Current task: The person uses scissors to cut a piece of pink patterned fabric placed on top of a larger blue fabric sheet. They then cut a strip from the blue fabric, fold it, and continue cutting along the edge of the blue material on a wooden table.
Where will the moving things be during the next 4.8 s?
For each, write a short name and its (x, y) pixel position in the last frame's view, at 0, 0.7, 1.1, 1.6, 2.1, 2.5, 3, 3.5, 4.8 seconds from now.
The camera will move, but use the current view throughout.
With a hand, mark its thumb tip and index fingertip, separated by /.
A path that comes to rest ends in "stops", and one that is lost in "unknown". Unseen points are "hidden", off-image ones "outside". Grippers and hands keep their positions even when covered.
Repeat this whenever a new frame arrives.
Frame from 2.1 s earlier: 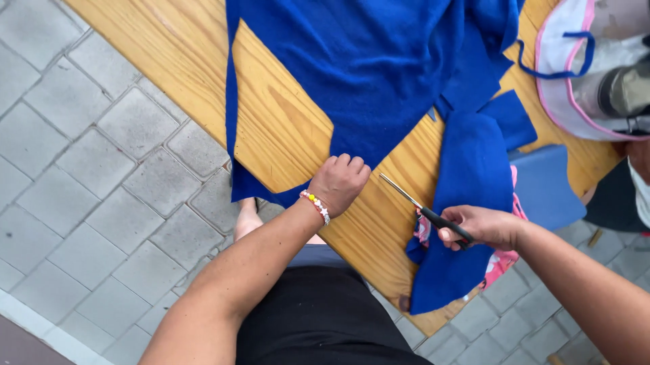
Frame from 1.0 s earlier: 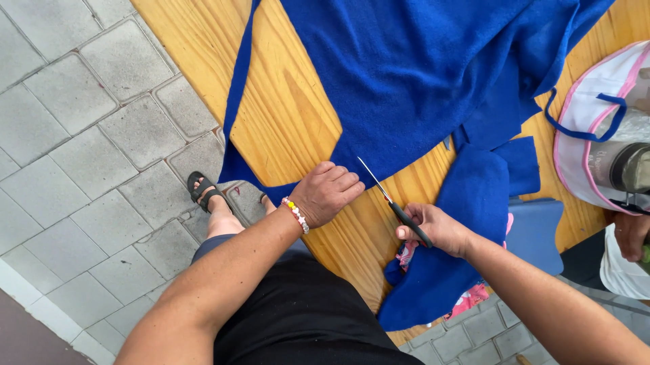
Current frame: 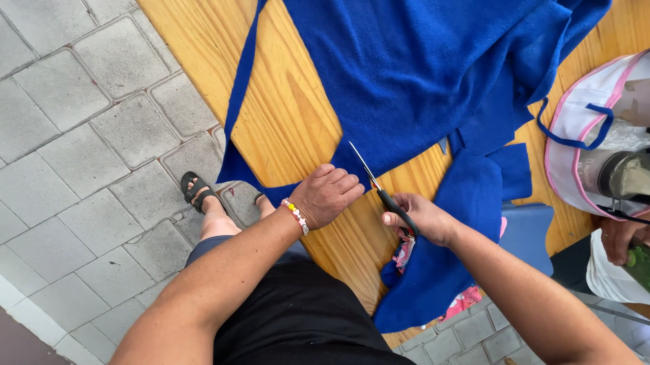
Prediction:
black and red scissors: (381, 192) (373, 180) (369, 172) (367, 166) (364, 161) (416, 196) (381, 169) (321, 99) (376, 253)
large blue fabric sheet: (416, 63) (417, 55) (417, 49) (416, 43) (418, 43) outside outside outside outside
left hand: (356, 191)/(356, 190) (357, 191)/(355, 192) (356, 190)/(354, 191) (354, 191)/(353, 191) (355, 192)/(353, 193) (265, 68)/(266, 58) outside outside outside
right hand: (375, 221)/(390, 220) (368, 209)/(386, 212) (364, 201)/(381, 204) (362, 196)/(380, 199) (362, 188)/(376, 196) (408, 215)/(409, 226) (364, 194)/(375, 205) (288, 110)/(300, 127) (351, 261)/(362, 277)

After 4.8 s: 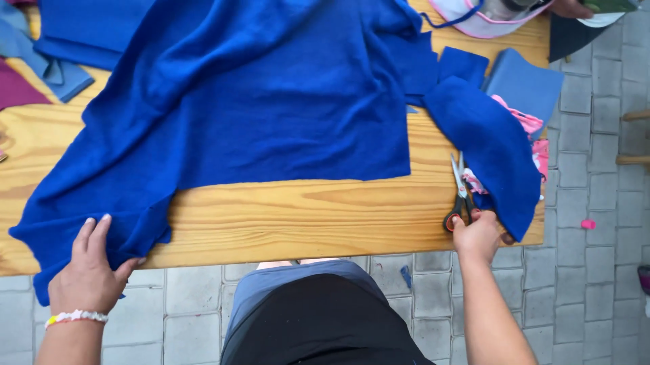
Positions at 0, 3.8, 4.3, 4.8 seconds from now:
large blue fabric sheet: (259, 101) (265, 103) (267, 101) (267, 90)
left hand: (140, 263)/(105, 218) (53, 70)/(53, 92) (100, 175)/(94, 182) (58, 171)/(45, 169)
right hand: (457, 218)/(474, 217) (412, 160)/(422, 159) (400, 205)/(410, 197) (410, 201)/(419, 202)

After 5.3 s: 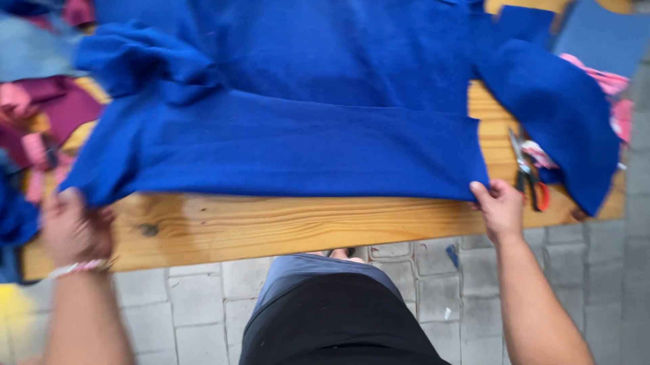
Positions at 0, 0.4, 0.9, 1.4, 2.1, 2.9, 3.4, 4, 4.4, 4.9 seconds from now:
large blue fabric sheet: (315, 91) (297, 125) (290, 136) (289, 127) (316, 103) (340, 98) (339, 115) (314, 121) stops
left hand: (78, 185)/(77, 189) (101, 238)/(83, 244) (99, 236)/(93, 225) unknown
right hand: (472, 184)/(476, 187) (462, 214)/(472, 216) (469, 216)/(474, 218) (465, 219)/(473, 219) (460, 225)/(467, 219) (478, 229)/(480, 226) (488, 224)/(483, 217) (403, 206)/(417, 166) (385, 202)/(406, 157) (460, 178)/(472, 158)

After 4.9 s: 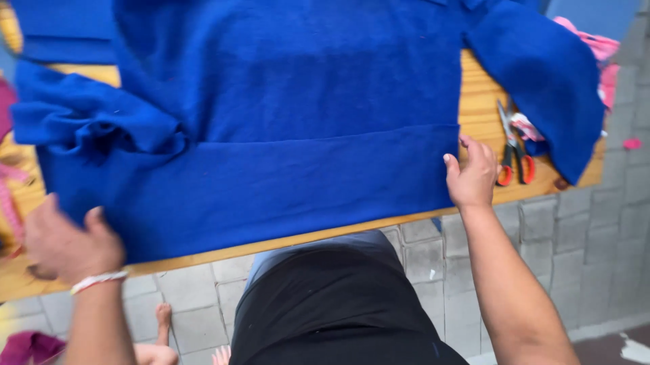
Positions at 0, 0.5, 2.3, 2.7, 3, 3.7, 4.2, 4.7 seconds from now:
blue sleeve-shaped fabric piece: (546, 79) (546, 79) (521, 83) (509, 88) (546, 94) (579, 101) (346, 160) (333, 185)
left hand: (99, 210)/(54, 196) (86, 220)/(55, 228) (245, 139)/(240, 129) (456, 84)/(441, 81) (481, 76)/(466, 86) (488, 30)/(476, 25) (224, 183)/(213, 174) (231, 206)/(223, 210)
right hand: (447, 158)/(459, 137) (451, 172)/(460, 169) (570, 170)/(573, 174) (555, 163)/(564, 165) (610, 158)/(623, 150) outside (484, 155)/(486, 141) (433, 185)/(440, 179)

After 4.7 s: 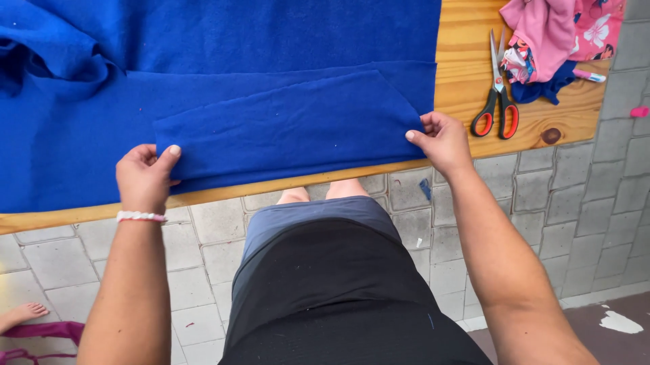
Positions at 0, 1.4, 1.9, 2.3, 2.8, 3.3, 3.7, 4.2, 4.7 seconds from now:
blue sleeve-shaped fabric piece: (295, 130) (310, 136) (311, 136) (311, 133) (295, 134) (300, 131) stops
left hand: (176, 148)/(167, 153) (181, 161)/(171, 168) (190, 169)/(168, 162) (186, 168)/(168, 163) (179, 168)/(159, 159) (264, 186)/(250, 132) (307, 197)/(289, 124) (295, 184)/(265, 117) (257, 173)/(214, 118)
right hand: (408, 133)/(415, 126) (413, 136)/(423, 126) (413, 135)/(423, 126) (412, 133)/(422, 125) (435, 131)/(426, 132) (368, 178)/(394, 117) (351, 178)/(369, 108) (334, 160)/(341, 97) (327, 160)/(338, 100)

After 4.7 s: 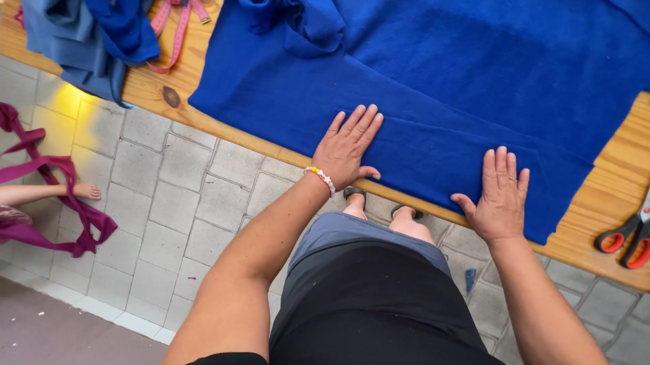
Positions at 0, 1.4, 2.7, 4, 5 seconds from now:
black and red scissors: (640, 221) (643, 215) (530, 281) (535, 263) (538, 258)
left hand: (380, 176)/(381, 117) (487, 265)/(546, 227) (489, 257)/(547, 227) stops
right hand: (453, 196)/(490, 152) (599, 241)/(633, 245) (503, 302)/(486, 296) (500, 275)/(500, 281) (504, 273)/(509, 281)

